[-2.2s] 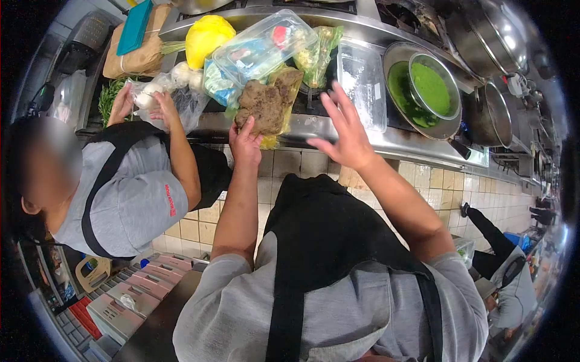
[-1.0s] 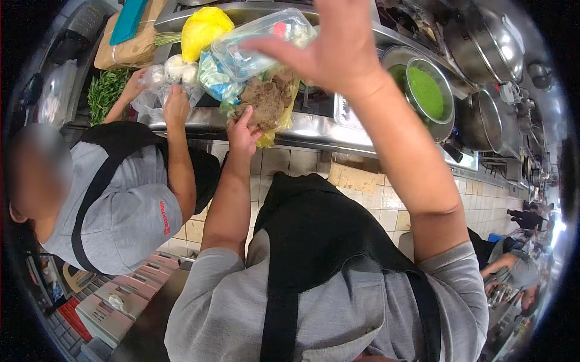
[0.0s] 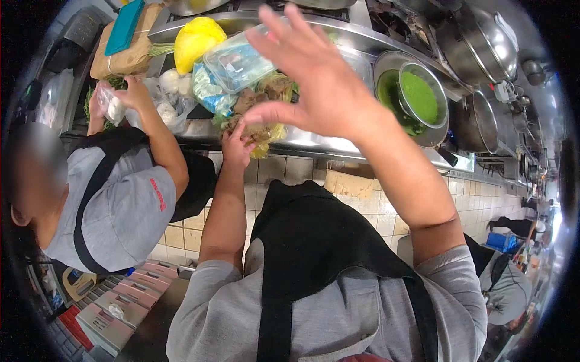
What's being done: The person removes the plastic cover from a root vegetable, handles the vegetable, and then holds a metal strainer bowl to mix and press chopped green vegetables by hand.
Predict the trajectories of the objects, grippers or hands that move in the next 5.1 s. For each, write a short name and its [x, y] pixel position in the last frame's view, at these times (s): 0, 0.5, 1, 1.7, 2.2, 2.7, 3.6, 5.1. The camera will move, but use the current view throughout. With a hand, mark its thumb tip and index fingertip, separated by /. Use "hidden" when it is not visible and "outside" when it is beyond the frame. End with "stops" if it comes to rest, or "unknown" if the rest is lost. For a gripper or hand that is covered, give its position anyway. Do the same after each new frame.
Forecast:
brown knobby root vegetable: [253, 109] [256, 112] [238, 92] [240, 104] [252, 105] [256, 74] [238, 26] [260, 117]
left hand: [242, 120]/[238, 121] [248, 120]/[238, 121] [226, 105]/[216, 106] [220, 114]/[216, 111] [234, 113]/[227, 110] [235, 72]/[227, 74] [221, 24]/[214, 33] [229, 124]/[209, 121]
right hand: [259, 110]/[262, 20] [280, 133]/[282, 69] [280, 149]/[280, 104] [288, 133]/[289, 86] [259, 65]/[253, 41] [279, 23]/[267, 8] [303, 79]/[284, 61] [347, 137]/[342, 119]

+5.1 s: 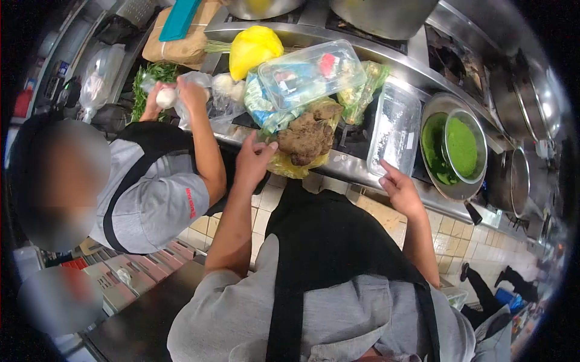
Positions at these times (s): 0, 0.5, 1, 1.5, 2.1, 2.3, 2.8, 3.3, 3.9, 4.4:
metal strainer bowl with green pulp: [465, 147] [465, 147] [465, 147] [465, 147] [464, 146] [462, 145] [467, 140] [466, 144] [460, 158] [458, 145]
left hand: [274, 145]/[255, 135] [298, 164]/[290, 152] [280, 79]/[265, 71] [264, 46]/[255, 43] [257, 41]/[249, 40] [351, 70]/[342, 61] [459, 142]/[441, 131] [456, 150]/[453, 144] [458, 150]/[451, 154] [455, 138]/[449, 143]
right hand: [382, 180]/[382, 161] [471, 184]/[477, 177] [466, 185]/[471, 177] [472, 193]/[477, 187] [477, 181]/[482, 180] [477, 173]/[479, 173] [488, 171]/[486, 166] [498, 160]/[501, 155] [473, 141]/[472, 138] [455, 161]/[450, 155]

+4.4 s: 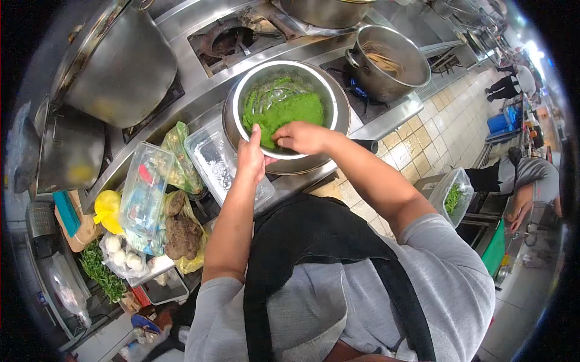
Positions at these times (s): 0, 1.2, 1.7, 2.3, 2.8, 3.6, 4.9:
metal strainer bowl with green pulp: [285, 110] [278, 110] [282, 113] [280, 116] [280, 117] [294, 121] [284, 116]
right hand: [281, 140]/[276, 135] [281, 146]/[276, 144] [283, 112]/[284, 99] [266, 147]/[262, 138] [294, 140]/[291, 139] [266, 140]/[268, 132] [267, 134]/[266, 124]

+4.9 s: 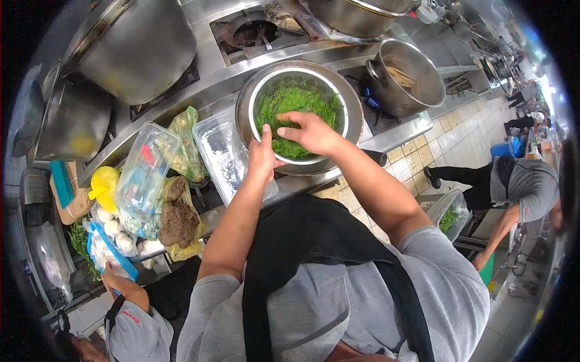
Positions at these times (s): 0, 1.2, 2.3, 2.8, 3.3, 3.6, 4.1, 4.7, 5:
metal strainer bowl with green pulp: [298, 116] [299, 114] [305, 121] [296, 110] [306, 109] [304, 111] [300, 110] [317, 120] [302, 112]
left hand: [267, 123]/[271, 125] [270, 124]/[271, 125] [274, 128]/[279, 131] [268, 121]/[267, 120] [268, 119]/[274, 123] [270, 121]/[274, 124] [268, 124]/[269, 124] [281, 126]/[287, 130] [270, 121]/[274, 124]
right hand: [281, 132]/[280, 121] [298, 114]/[302, 102] [285, 122]/[283, 117] [308, 101]/[312, 91] [293, 137]/[287, 132] [288, 133]/[282, 129] [313, 116]/[304, 114] [290, 109]/[291, 106] [288, 131]/[285, 130]

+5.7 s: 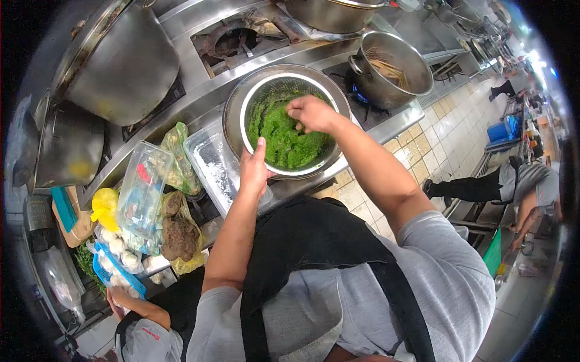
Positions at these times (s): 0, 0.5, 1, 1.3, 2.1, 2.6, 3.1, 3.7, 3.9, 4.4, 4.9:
metal strainer bowl with green pulp: [289, 124] [284, 118] [292, 117] [294, 118] [278, 114] [284, 117] [281, 115] [290, 121] [296, 122] [288, 126] [289, 123]
left hand: [261, 137]/[262, 135] [258, 134]/[259, 131] [259, 132]/[262, 130] [258, 132]/[265, 133] [248, 130]/[249, 127] [252, 135]/[257, 136] [251, 134]/[255, 131] [258, 139]/[265, 139] [262, 139]/[267, 141] [257, 140]/[261, 138] [260, 140]/[259, 136]
right hand: [289, 111]/[288, 114] [291, 107]/[293, 100] [282, 134]/[281, 137] [288, 100]/[288, 103] [276, 138]/[272, 131] [283, 95]/[286, 94] [277, 119]/[282, 113] [280, 125]/[278, 128] [274, 110]/[275, 112] [268, 148]/[270, 146] [279, 109]/[279, 110]

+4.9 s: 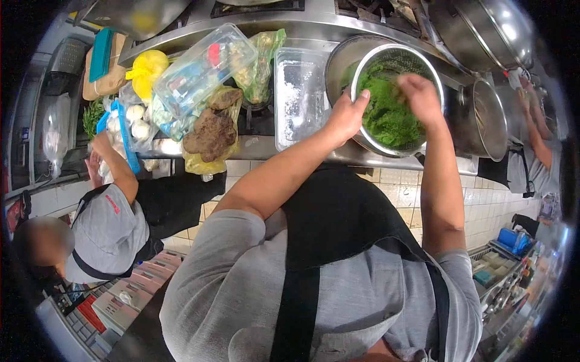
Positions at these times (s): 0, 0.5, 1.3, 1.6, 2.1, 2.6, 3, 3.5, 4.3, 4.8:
metal strainer bowl with green pulp: [397, 100] [396, 87] [397, 91] [390, 84] [398, 87] [394, 95] [390, 88] [393, 92] [380, 82] [390, 89]
left hand: [365, 94]/[360, 91] [367, 85]/[360, 79] [367, 86]/[363, 86] [363, 81]/[357, 79] [368, 85]/[364, 85] [368, 92]/[363, 88] [368, 87]/[358, 78] [367, 90]/[360, 84] [357, 82]/[352, 80] [362, 86]/[360, 89]
right hand: [398, 82]/[395, 83] [394, 90]/[400, 84] [383, 83]/[386, 79] [399, 82]/[406, 77] [376, 93]/[373, 94] [368, 97]/[369, 95] [378, 93]/[383, 91] [392, 94]/[389, 91] [383, 99]/[387, 91] [389, 84]/[388, 81]

